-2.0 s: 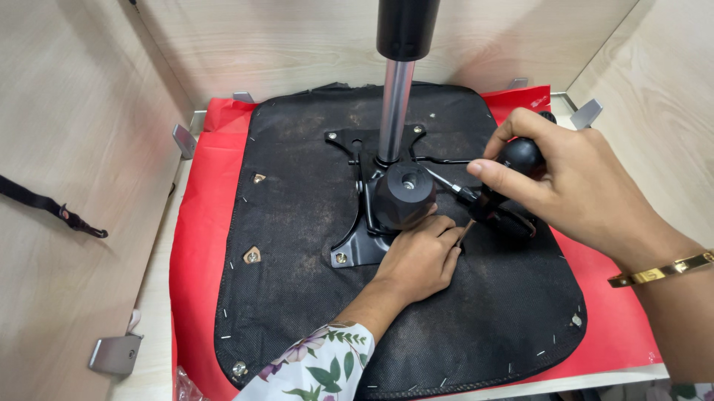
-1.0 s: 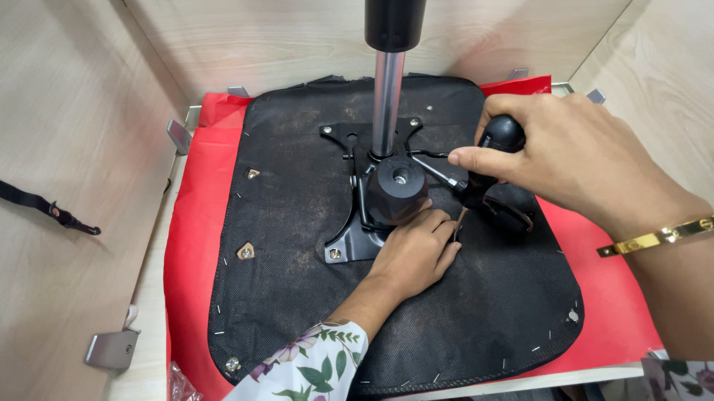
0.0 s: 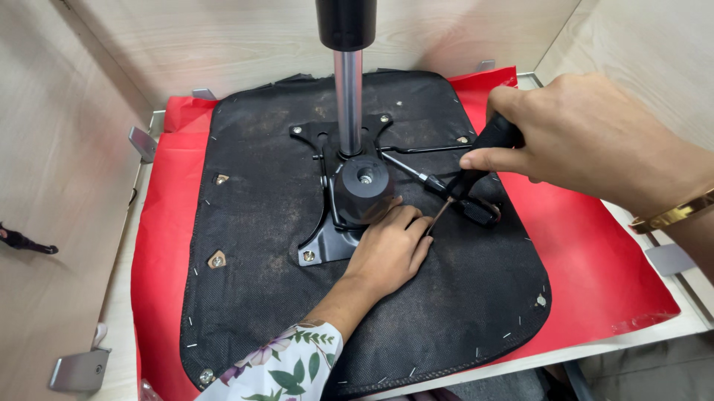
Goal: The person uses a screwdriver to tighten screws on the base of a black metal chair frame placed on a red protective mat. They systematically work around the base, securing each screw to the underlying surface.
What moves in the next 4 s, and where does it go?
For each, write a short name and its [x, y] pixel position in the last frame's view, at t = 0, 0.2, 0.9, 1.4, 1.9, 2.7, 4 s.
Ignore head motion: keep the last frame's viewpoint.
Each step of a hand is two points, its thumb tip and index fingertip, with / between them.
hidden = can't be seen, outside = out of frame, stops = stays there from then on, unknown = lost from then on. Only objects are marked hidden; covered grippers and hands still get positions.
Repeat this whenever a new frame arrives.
black-handled screwdriver: [469, 176] [463, 175] [440, 175] [441, 175] [441, 181] [443, 155] [457, 167]
right hand: [480, 168]/[531, 134] [458, 164]/[522, 129] [434, 163]/[488, 122] [428, 161]/[474, 122] [431, 173]/[470, 132] [432, 173]/[465, 127] [441, 153]/[502, 115]

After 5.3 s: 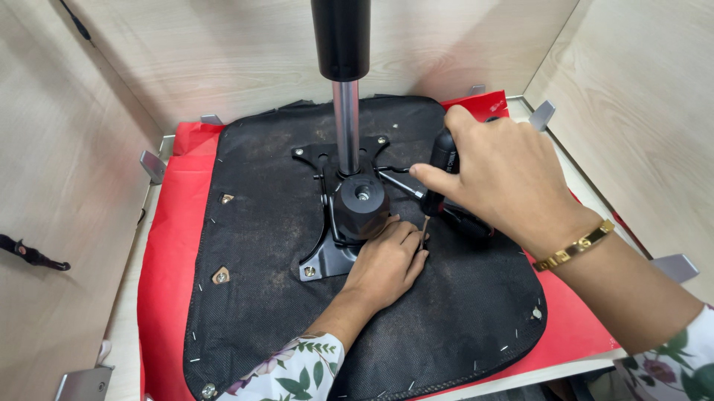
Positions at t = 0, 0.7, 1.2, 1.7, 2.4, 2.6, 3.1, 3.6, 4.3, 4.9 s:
black-handled screwdriver: [435, 194] [426, 193] [428, 187] [419, 189] [427, 185] [429, 185] [425, 180] [448, 184] [426, 194] [420, 196]
right hand: [418, 174]/[462, 138] [399, 159]/[427, 138] [419, 177]/[431, 126] [400, 175]/[444, 132] [415, 169]/[439, 122] [412, 165]/[453, 124] [410, 197]/[408, 152] [429, 169]/[468, 129] [415, 183]/[435, 133] [399, 188]/[429, 138]

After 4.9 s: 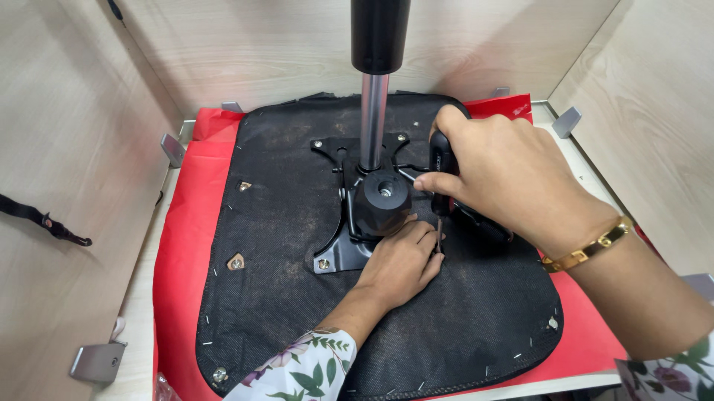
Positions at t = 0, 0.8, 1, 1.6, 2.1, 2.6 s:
black-handled screwdriver: [442, 195] [440, 157] [455, 155] [469, 174] stops
left hand: [440, 255]/[435, 237] [466, 159]/[465, 156] [489, 167]/[477, 159] [494, 196]/[482, 165] [494, 195]/[489, 190] [498, 191]/[486, 191]
right hand: [421, 186]/[455, 137] [430, 169]/[472, 161] [446, 166]/[488, 156] [453, 196]/[484, 159] [449, 200]/[499, 167] [435, 188]/[498, 172]

